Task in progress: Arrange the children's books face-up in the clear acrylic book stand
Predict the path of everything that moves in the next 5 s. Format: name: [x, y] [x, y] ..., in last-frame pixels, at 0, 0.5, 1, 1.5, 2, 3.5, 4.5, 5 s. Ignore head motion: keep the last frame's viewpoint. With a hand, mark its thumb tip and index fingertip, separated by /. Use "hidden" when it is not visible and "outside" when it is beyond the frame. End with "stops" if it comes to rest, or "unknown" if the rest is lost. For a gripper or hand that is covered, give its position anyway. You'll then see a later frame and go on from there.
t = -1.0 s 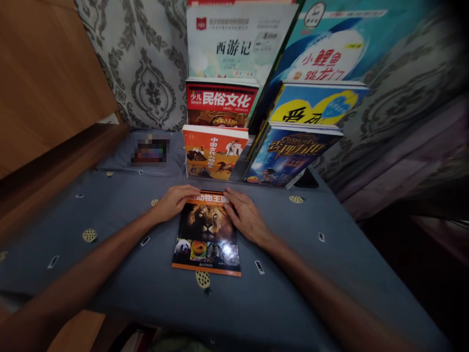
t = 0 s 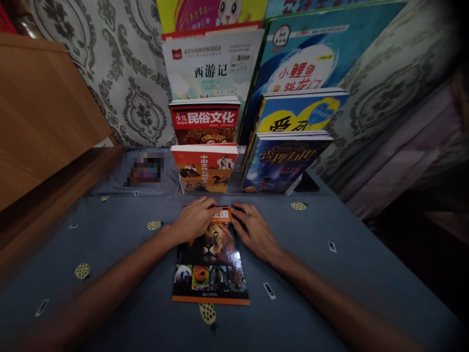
lion-cover animal book: [210, 250] [209, 250] [206, 248] [207, 250] [208, 251] [204, 239] [202, 231] [207, 235]
left hand: [210, 215]/[222, 212] [215, 213]/[229, 210] [220, 237]/[233, 237] [240, 326]/[251, 307] [240, 310]/[252, 293] [191, 271]/[217, 265] [192, 225]/[191, 207] [201, 227]/[197, 212]
right hand: [233, 218]/[224, 210] [233, 216]/[224, 210] [234, 217]/[221, 211] [233, 218]/[222, 212] [230, 218]/[220, 211] [246, 269]/[236, 255] [227, 224]/[221, 209] [233, 223]/[225, 210]

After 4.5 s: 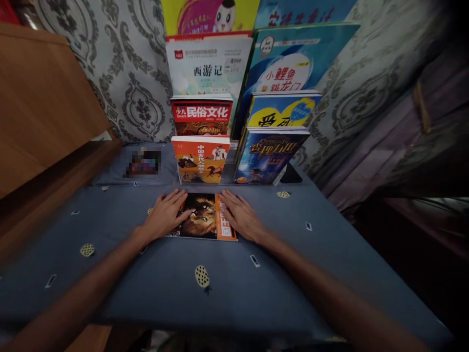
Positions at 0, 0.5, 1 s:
left hand: [189, 209]/[188, 195] [197, 210]/[194, 199] [226, 243]/[238, 233]

